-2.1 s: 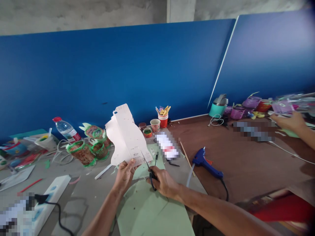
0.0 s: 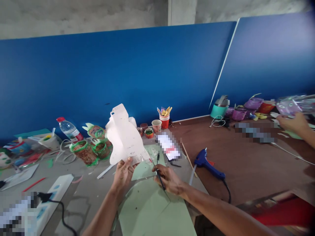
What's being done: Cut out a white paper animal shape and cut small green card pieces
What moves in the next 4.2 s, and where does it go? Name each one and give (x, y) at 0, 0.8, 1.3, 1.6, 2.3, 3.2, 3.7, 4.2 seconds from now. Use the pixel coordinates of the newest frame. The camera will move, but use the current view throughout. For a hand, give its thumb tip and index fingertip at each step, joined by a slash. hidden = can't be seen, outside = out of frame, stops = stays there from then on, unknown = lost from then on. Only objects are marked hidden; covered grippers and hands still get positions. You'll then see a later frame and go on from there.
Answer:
black-handled scissors: (157, 172) (169, 150) (157, 147) (154, 147) (152, 156) (149, 174) (144, 170) (144, 169)
large white card with curved edges: hidden (151, 146) (145, 136) (144, 132) (146, 140) (146, 141) stops
right hand: (154, 177)/(153, 174) (159, 157)/(160, 151) (148, 151)/(151, 144) (143, 150)/(148, 144) (144, 165)/(146, 158) (146, 186)/(148, 185) (139, 178)/(144, 180) (138, 178)/(143, 177)

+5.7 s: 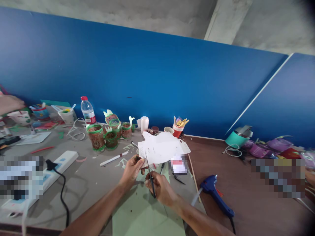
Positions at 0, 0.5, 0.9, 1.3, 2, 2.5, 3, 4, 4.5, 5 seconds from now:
black-handled scissors: (150, 176) (150, 175) (150, 175) (150, 175) (150, 175) (150, 174) (151, 172) (166, 164) (157, 173) (153, 175)
small white card piece: hidden hidden hidden hidden hidden hidden hidden (138, 153) (145, 158) (145, 160)
left hand: (146, 158)/(143, 163) (147, 158)/(142, 163) (147, 158)/(143, 164) (149, 160)/(144, 163) (148, 163)/(144, 165) (148, 162)/(144, 166) (148, 165)/(145, 169) (139, 154)/(138, 150) (145, 158)/(143, 154) (148, 161)/(144, 157)
right hand: (143, 183)/(147, 183) (142, 183)/(146, 183) (143, 183)/(146, 182) (144, 184)/(146, 183) (144, 185)/(146, 182) (144, 184)/(146, 181) (144, 182)/(147, 180) (171, 168)/(158, 171) (153, 180)/(151, 174) (149, 184)/(149, 178)

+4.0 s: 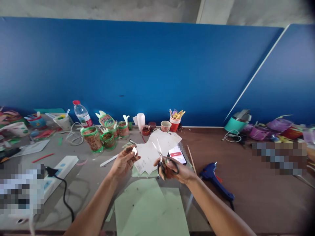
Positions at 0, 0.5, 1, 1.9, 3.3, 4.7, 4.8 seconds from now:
black-handled scissors: (162, 159) (155, 167) (152, 170) stops
small white card piece: (134, 151) (142, 154) (142, 156) (143, 157) (142, 154) stops
left hand: (135, 152)/(135, 147) (142, 154)/(140, 151) (145, 157)/(142, 153) (144, 158)/(142, 154) (144, 157)/(140, 150) stops
right hand: (166, 161)/(155, 166) (151, 175)/(150, 169) (148, 179)/(149, 174) (148, 177)/(149, 174) (148, 176)/(151, 176) stops

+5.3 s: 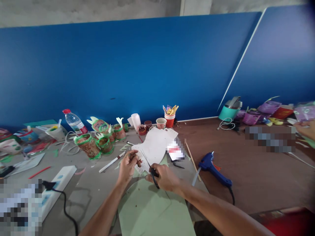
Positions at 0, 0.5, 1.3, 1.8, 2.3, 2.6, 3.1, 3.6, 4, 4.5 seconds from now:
black-handled scissors: (151, 168) (149, 171) (149, 170) (149, 169) (150, 169) (150, 169) (150, 170) (150, 178) (151, 179) (151, 172)
small white card piece: (139, 155) (139, 155) (142, 158) (141, 159) (139, 155) (139, 155) (139, 156) (140, 164) (141, 170) (132, 155)
tiny white card scrap: hidden hidden hidden hidden hidden hidden hidden hidden (136, 178) (131, 200)
right hand: (147, 177)/(150, 176) (147, 180)/(149, 176) (146, 177)/(150, 175) (146, 177)/(150, 175) (146, 176)/(151, 175) (147, 175)/(151, 175) (147, 176)/(151, 175) (150, 186)/(154, 180) (152, 186)/(155, 180) (149, 182)/(153, 176)

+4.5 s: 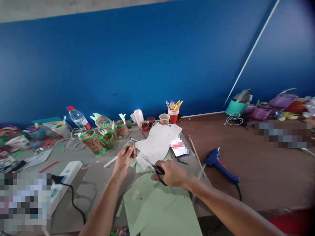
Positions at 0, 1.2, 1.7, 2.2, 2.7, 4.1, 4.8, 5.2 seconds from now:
small white card piece: (136, 151) (147, 154) (148, 155) (148, 155) (146, 154) (148, 155) stops
left hand: (135, 148)/(135, 149) (148, 154)/(145, 153) (148, 155)/(146, 154) (148, 155)/(146, 154) (146, 153)/(144, 152) (147, 153)/(147, 158) (148, 154)/(148, 162) (148, 155)/(149, 164)

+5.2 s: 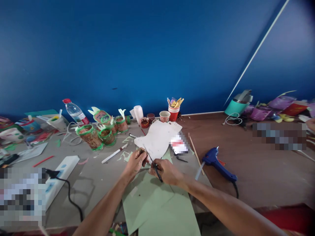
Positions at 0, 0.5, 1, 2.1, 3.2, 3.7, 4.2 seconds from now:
black-handled scissors: (154, 164) (154, 165) (154, 164) (159, 157) (158, 156) (157, 156) (160, 153)
left hand: (147, 152)/(148, 161) (148, 153)/(146, 159) (149, 156)/(147, 160) (146, 152)/(145, 155) (145, 150)/(146, 152) (145, 150)/(144, 153) (145, 151)/(142, 152)
right hand: (150, 172)/(154, 172) (151, 171)/(155, 173) (151, 173)/(157, 174) (152, 162)/(156, 165) (153, 163)/(155, 162) (155, 164)/(156, 155) (156, 161)/(156, 156)

